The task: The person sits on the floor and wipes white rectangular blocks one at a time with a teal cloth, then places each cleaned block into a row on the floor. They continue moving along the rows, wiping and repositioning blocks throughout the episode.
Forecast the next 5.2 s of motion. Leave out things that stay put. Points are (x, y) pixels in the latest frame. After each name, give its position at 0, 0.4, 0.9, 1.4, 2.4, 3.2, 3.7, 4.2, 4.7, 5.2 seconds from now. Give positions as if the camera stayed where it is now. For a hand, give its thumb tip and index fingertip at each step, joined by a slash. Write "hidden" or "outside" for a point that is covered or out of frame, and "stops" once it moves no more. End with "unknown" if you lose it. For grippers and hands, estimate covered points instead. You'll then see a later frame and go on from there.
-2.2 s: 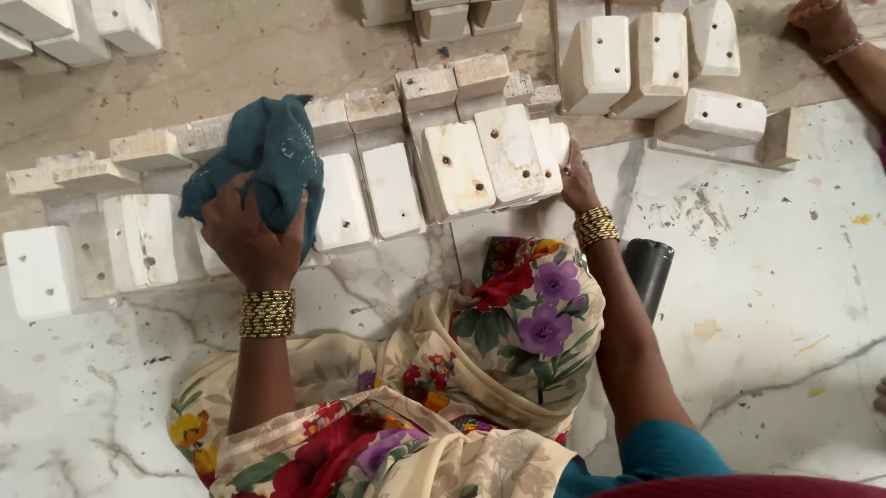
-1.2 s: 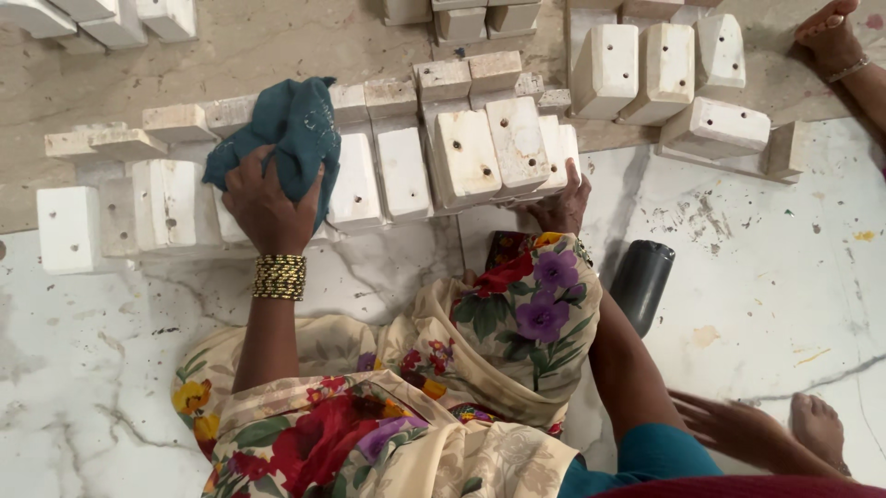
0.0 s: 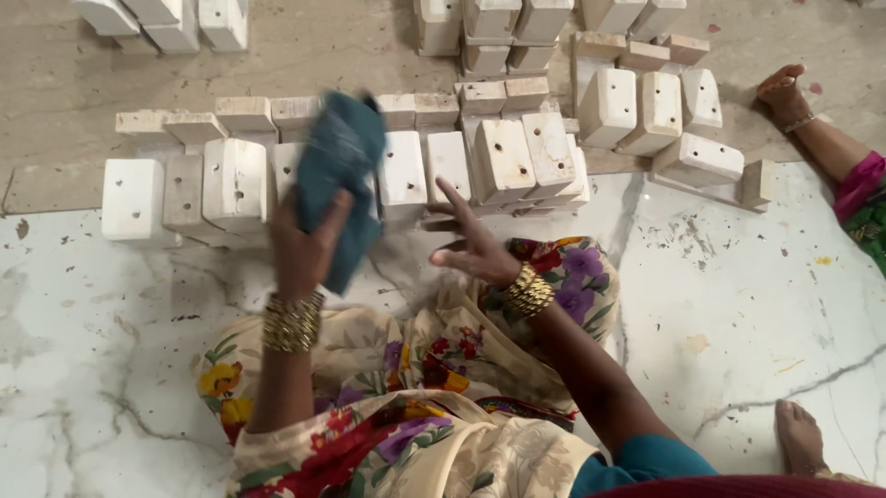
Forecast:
teal cloth: (341, 180) (635, 147) (449, 292) hidden outside (380, 228) (202, 279) (231, 281) (232, 295) (237, 278)
white block with two holes on a base: (221, 21) (221, 21) (221, 21) (221, 21) (221, 21) (221, 21) (221, 21) (221, 21) (221, 21) (279, 12)
left hand: (345, 201)/(332, 182) (369, 219)/(367, 181) (429, 202)/(398, 152) (403, 165)/(371, 130) (393, 172)/(368, 137) (362, 239)/(369, 212) (169, 290)/(179, 267) (210, 286)/(221, 263) (226, 290)/(238, 265) (215, 286)/(225, 261)
right hand: (433, 259)/(439, 190) (682, 227)/(713, 177) (487, 292)/(472, 275) outside outside (400, 278)/(377, 223) (364, 218)/(345, 171) (236, 65)/(219, 27) (191, 60)/outside (261, 76)/(231, 5)

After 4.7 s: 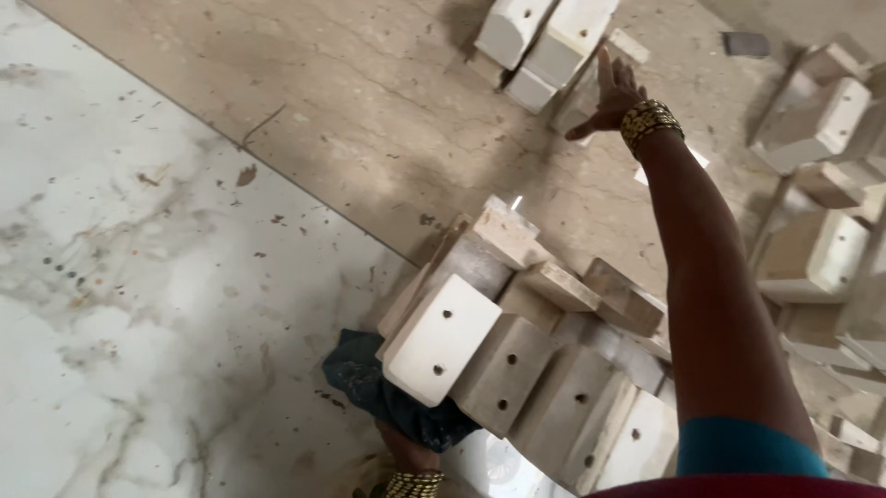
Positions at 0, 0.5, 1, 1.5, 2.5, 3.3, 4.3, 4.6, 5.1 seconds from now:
teal cloth: (388, 394) (400, 370) (429, 397) (467, 459) outside outside outside (659, 409) (600, 357)
white block with two holes on a base: (590, 89) (681, 176) outside outside outside stops
left hand: (387, 388)/(410, 357) (377, 369)/(399, 338) (391, 387)/(417, 350) (441, 447)/(450, 399) outside outside outside (667, 463)/(623, 374) (604, 374)/(601, 342)
right hand: (546, 146)/(591, 24) (627, 242)/(653, 146) outside outside outside outside outside outside outside

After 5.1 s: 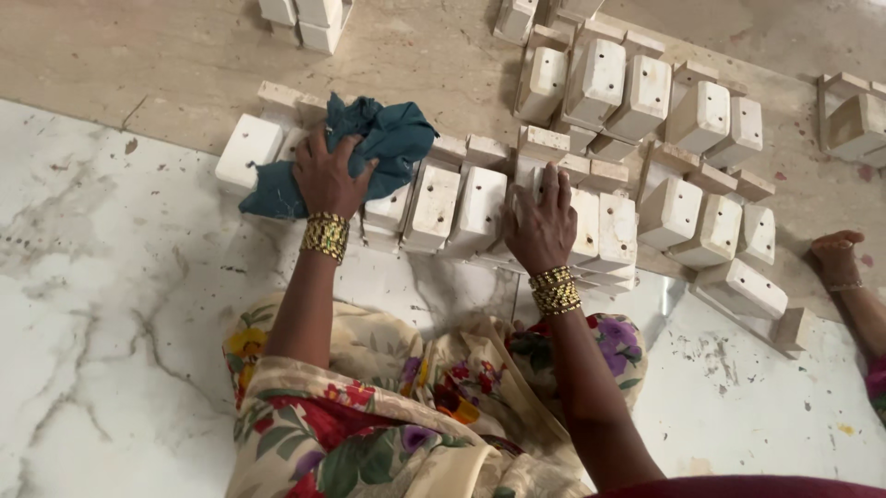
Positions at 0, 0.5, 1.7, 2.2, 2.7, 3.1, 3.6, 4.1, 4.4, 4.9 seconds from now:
teal cloth: (363, 149) (482, 168) (297, 130) (525, 200) (723, 317) (609, 292) (468, 289) (516, 337) (502, 342) (472, 274)
white block with two holes on a base: (536, 180) (536, 180) (536, 180) (538, 178) (540, 176) (522, 168) (426, 139) (508, 216) (453, 247) (486, 235)
left hand: (374, 162)/(357, 138) (489, 188)/(475, 158) (310, 126)/(283, 117) (497, 225)/(497, 192) (579, 197)/(527, 130) (512, 211)/(502, 134) (452, 180)/(391, 115) (427, 189)/(442, 119) (383, 180)/(448, 140) (485, 239)/(477, 176)
right hand: (507, 209)/(518, 188) (508, 211)/(521, 183) (516, 206)/(520, 191) (503, 272)/(543, 217) (700, 326)/(735, 322) (617, 298)/(623, 269) (484, 298)/(484, 258) (539, 293)/(512, 280) (541, 275)/(522, 261) (485, 295)/(504, 222)

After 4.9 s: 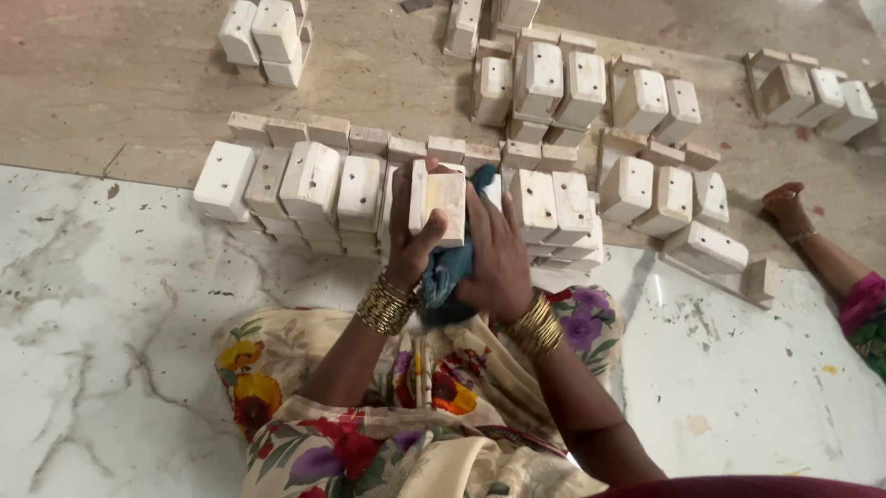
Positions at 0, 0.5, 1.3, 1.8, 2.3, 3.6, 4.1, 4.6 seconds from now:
teal cloth: (451, 270) (438, 283) (502, 273) (401, 387) (399, 304) stops
white block with two holes on a base: (440, 208) (406, 203) (393, 219) (354, 201) (454, 224) (489, 179) stops
left hand: (440, 212)/(428, 160) (395, 194)/(397, 159) (332, 186)/(364, 153) (258, 175)/(296, 136) (405, 161)/(435, 148) (359, 170)/(353, 147) (245, 211)/(199, 210) (288, 225)/(229, 219)
right hand: (456, 274)/(461, 201) (430, 309)/(422, 273) (499, 260)/(512, 219) (437, 397)/(408, 339) (455, 251)/(467, 199) (446, 184)/(462, 145) (313, 232)/(312, 167) (326, 232)/(310, 170)

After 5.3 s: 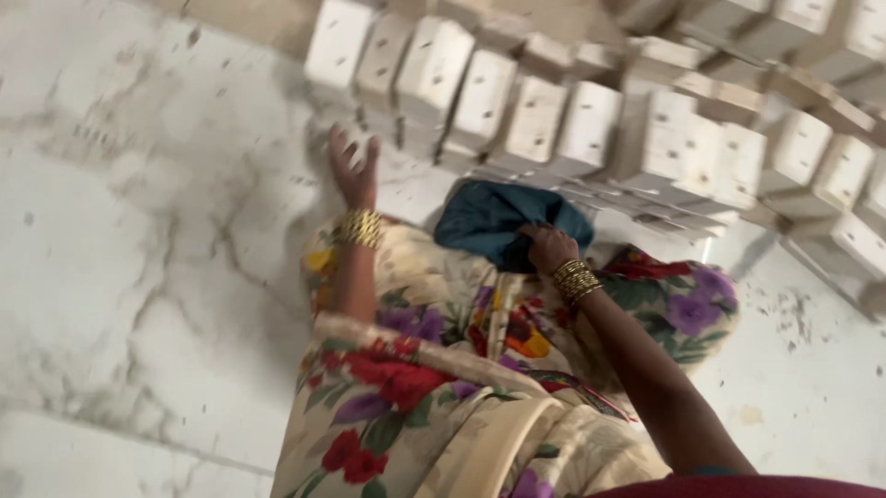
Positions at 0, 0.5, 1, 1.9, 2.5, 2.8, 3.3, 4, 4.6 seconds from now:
teal cloth: (505, 224) (566, 246) (534, 124) (539, 126) (536, 131) (536, 127) (547, 129) (616, 176) (515, 232)
white block with two holes on a base: (656, 125) (656, 125) (656, 125) (770, 174) stops
left hand: (378, 132)/(331, 113) (552, 207)/(546, 165) (553, 97)/(539, 79) (550, 99)/(535, 87) (548, 103)/(529, 91) (549, 100)/(531, 90) (554, 100)/(540, 91) (512, 149)/(525, 146) (456, 145)/(478, 136)
right hand: (523, 241)/(510, 220) (648, 176)/(660, 130) (581, 183)/(644, 100) (771, 195)/(806, 152) (796, 183)/(770, 156) (821, 202)/(784, 177) (733, 263)/(721, 255) (647, 219)/(677, 172) (545, 231)/(539, 200)

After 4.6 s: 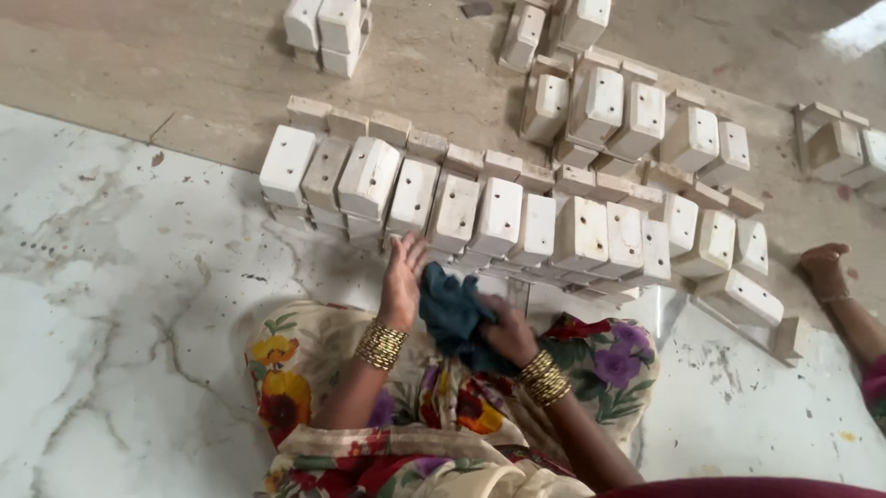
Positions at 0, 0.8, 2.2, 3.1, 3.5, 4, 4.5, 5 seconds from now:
teal cloth: (457, 315) (400, 315) (452, 314) (438, 311) (746, 253) (480, 297) (611, 232) (442, 276)
left hand: (394, 240)/(415, 232) (352, 275)/(360, 263) (357, 260)/(384, 260) (346, 252)/(368, 245) (365, 257)/(392, 250) (408, 254)/(434, 251) (405, 265)/(424, 267) (426, 288)/(447, 282)
right hand: (483, 311)/(473, 284) (431, 320)/(412, 303) (453, 345)/(442, 304) (446, 344)/(427, 299) (651, 294)/(726, 274) (514, 314)/(499, 290) (572, 301)/(574, 291) (443, 348)/(471, 281)

